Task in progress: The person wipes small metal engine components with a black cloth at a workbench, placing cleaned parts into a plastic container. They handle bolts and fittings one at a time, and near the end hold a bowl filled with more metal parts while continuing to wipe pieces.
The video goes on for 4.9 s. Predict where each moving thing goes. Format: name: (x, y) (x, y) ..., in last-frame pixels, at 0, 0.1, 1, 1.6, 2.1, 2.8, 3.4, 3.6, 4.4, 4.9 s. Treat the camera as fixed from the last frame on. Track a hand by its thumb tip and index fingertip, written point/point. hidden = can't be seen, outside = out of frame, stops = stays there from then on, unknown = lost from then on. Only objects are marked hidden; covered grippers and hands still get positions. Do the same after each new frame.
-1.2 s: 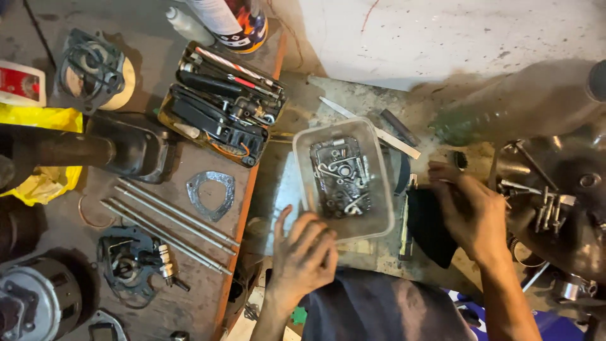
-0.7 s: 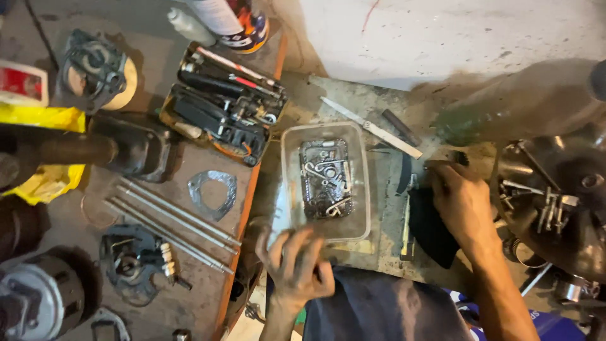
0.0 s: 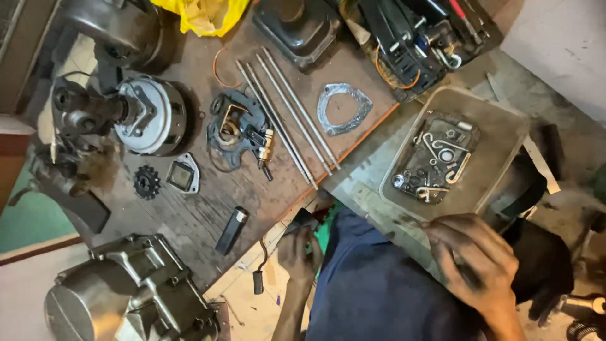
left hand: (309, 233)/(308, 230) (300, 238)/(297, 235) (302, 183)/(299, 185) (277, 195)/(266, 189) (275, 195)/(264, 191) (272, 195)/(263, 193) (273, 192)/(267, 191) (272, 192)/(267, 191) (263, 208)/(272, 198) (279, 251)/(265, 216)
right hand: (435, 236)/(433, 227) (436, 231)/(431, 221) (431, 236)/(427, 225) (426, 236)/(419, 224) (424, 237)/(421, 223) (430, 236)/(424, 224) (462, 232)/(460, 218) (477, 238)/(472, 222) (443, 251)/(438, 238) (440, 251)/(436, 243)

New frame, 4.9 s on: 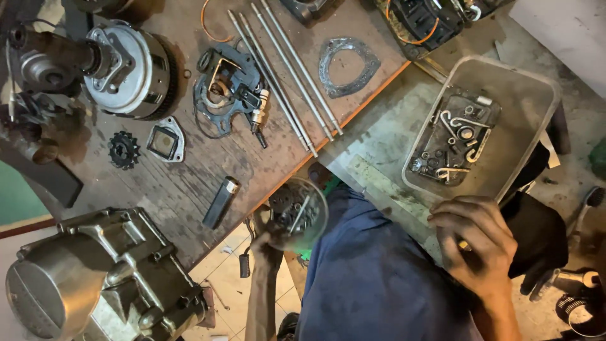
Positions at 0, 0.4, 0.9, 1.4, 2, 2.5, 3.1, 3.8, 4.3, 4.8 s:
round clear plastic bowl of bolts and engine parts: (294, 214) (343, 233) (435, 201) (426, 192) (436, 188) (421, 203) (438, 186) (448, 204) (428, 204) (342, 209)
silver toothed sprocket with holes: hidden (331, 208) (418, 167) (412, 156) (425, 154) (398, 172) (412, 157) (449, 151) (450, 152) hidden
left hand: (273, 236)/(258, 202) (302, 255)/(308, 191) (353, 192)/(389, 160) (351, 187)/(377, 146) (373, 169)/(405, 134) (353, 170)/(389, 150) (376, 143)/(420, 129) (400, 158)/(441, 146) (376, 147)/(426, 144) (327, 180)/(349, 174)
right hand: (441, 227)/(438, 218) (426, 242)/(422, 224) (501, 239)/(517, 226) (451, 250)/(458, 230) (409, 229)/(437, 219) (439, 240)/(453, 229) (441, 247)/(461, 217) (494, 202)/(487, 156) (552, 216)/(553, 196) (561, 222)/(571, 204)

